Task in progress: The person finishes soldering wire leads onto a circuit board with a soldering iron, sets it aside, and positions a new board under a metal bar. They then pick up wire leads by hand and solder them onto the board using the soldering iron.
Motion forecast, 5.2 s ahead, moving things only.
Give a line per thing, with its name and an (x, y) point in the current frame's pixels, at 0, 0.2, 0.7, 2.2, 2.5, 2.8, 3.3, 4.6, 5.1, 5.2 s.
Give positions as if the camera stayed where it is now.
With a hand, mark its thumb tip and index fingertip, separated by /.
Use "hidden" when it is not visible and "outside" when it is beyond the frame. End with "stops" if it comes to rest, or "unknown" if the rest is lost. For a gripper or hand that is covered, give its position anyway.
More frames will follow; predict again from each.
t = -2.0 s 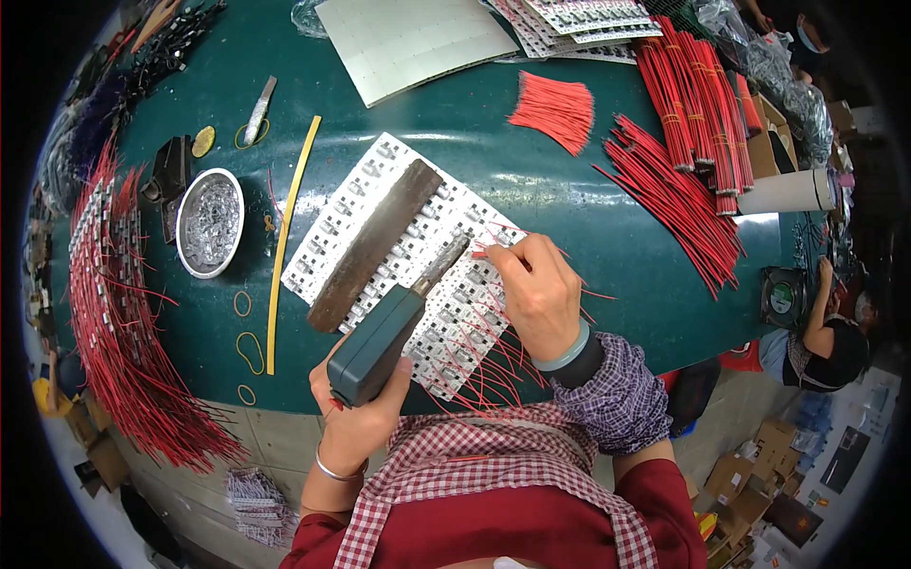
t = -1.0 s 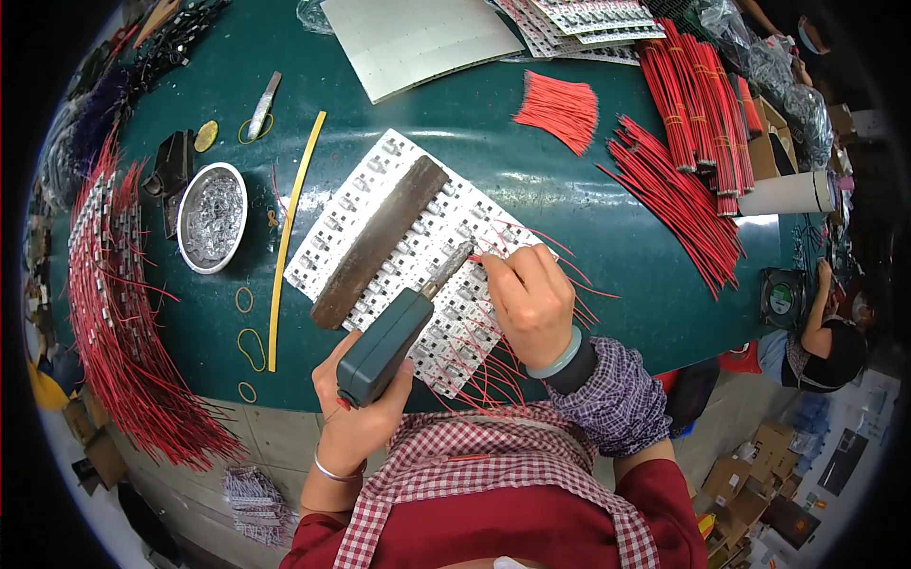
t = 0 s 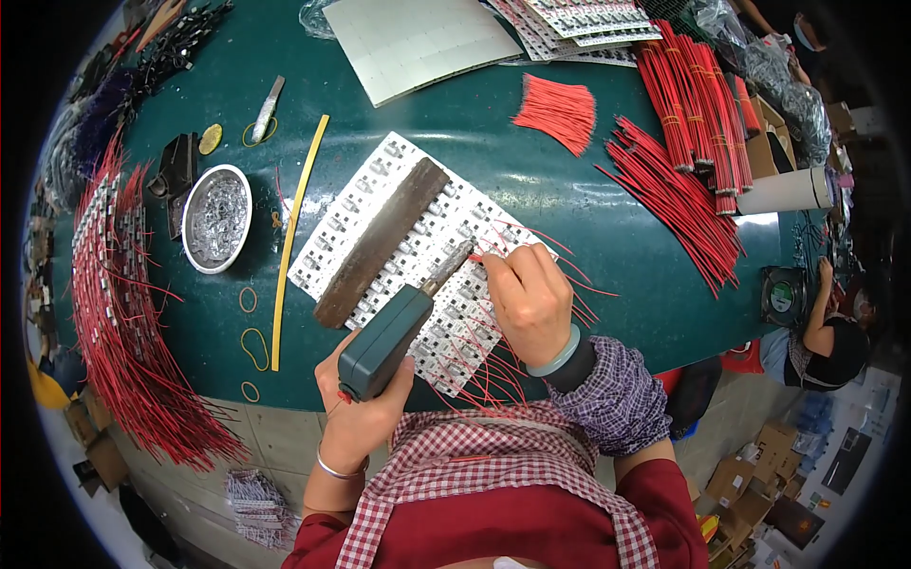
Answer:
dark green soldering gun: (394, 333) (390, 328) (340, 306) (383, 345) (384, 345) (369, 349) (373, 351) (363, 360) (364, 368) (369, 369)
small bunch of short red wire leads: (477, 259) (476, 256) (480, 260) (472, 265) (473, 265) (473, 265) (466, 268) (467, 271) (461, 278) (462, 278)
left hand: (406, 357)/(397, 343) (406, 355)/(395, 343) (379, 355)/(362, 314) (401, 368)/(388, 356) (400, 370)/(387, 355) (391, 376)/(379, 360) (394, 376)/(378, 359) (386, 388)/(372, 367) (387, 394)/(372, 376) (388, 395)/(374, 379)
right hand: (496, 276)/(494, 256) (497, 276)/(493, 254) (496, 275)/(492, 263) (504, 281)/(489, 259) (503, 278)/(487, 258) (501, 279)/(489, 259) (482, 287)/(479, 274) stops

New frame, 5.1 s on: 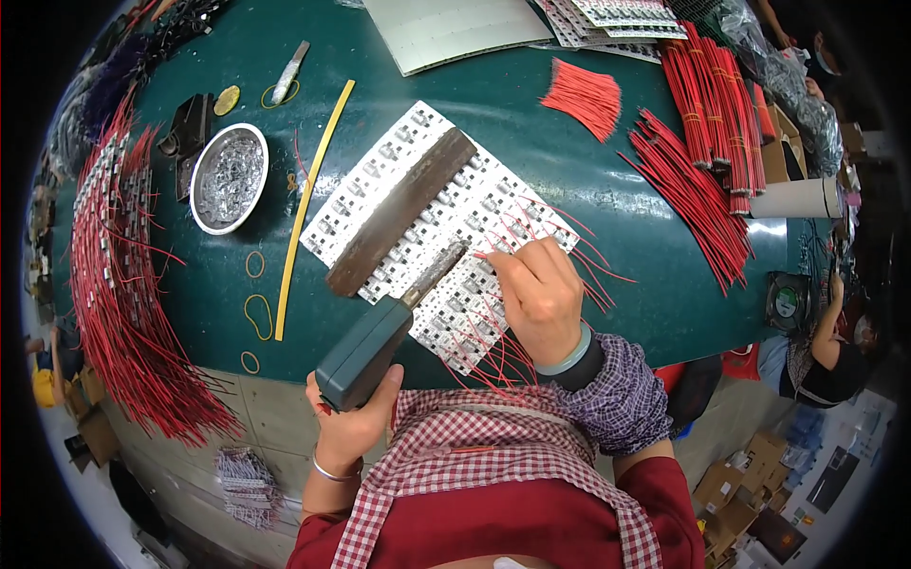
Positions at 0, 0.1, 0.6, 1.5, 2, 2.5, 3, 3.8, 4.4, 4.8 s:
dark green soldering gun: (374, 343) (379, 345) (377, 348) (379, 351) (380, 350) (375, 350) (368, 353) (365, 362) (368, 366) (350, 359)
small bunch of short red wire leads: (481, 255) (481, 255) (481, 255) (475, 264) (474, 263) (476, 267) (476, 266) (471, 272) (471, 272) hidden
left hand: (397, 371)/(381, 352) (398, 372)/(383, 355) (396, 374)/(383, 359) (396, 377)/(382, 359) (394, 376)/(381, 360) (394, 377)/(382, 361) (392, 379)/(380, 367) (388, 386)/(375, 372) (384, 392)/(372, 376) (370, 383)/(356, 356)
right hand: (507, 267)/(498, 256) (508, 267)/(499, 257) (507, 267)/(497, 256) (490, 278)/(482, 270) (492, 279)/(482, 269) (487, 280)/(484, 272) (487, 280)/(485, 272) (491, 281)/(484, 273) stops

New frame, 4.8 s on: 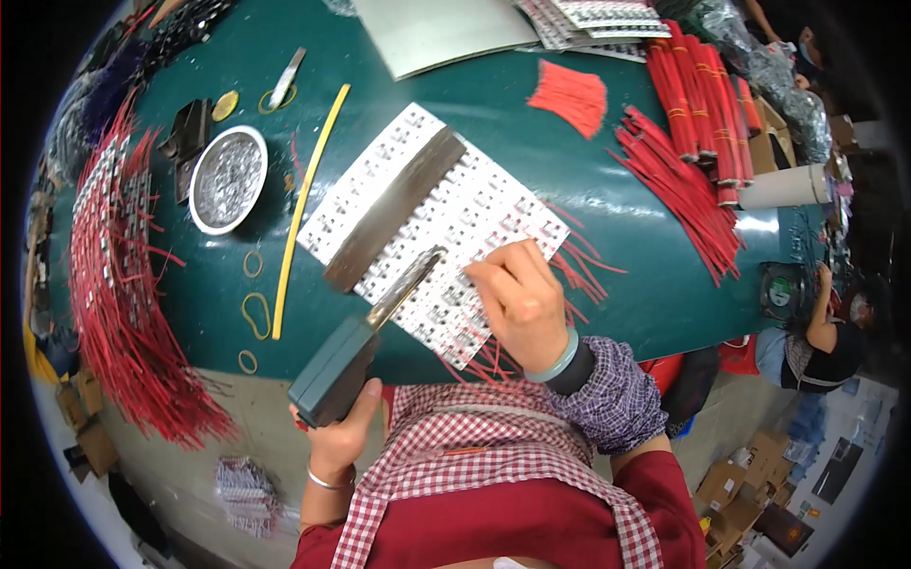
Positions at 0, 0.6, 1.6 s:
right hand: (484, 281)/(479, 272) (554, 115)/(559, 110) (535, 168)/(539, 169)

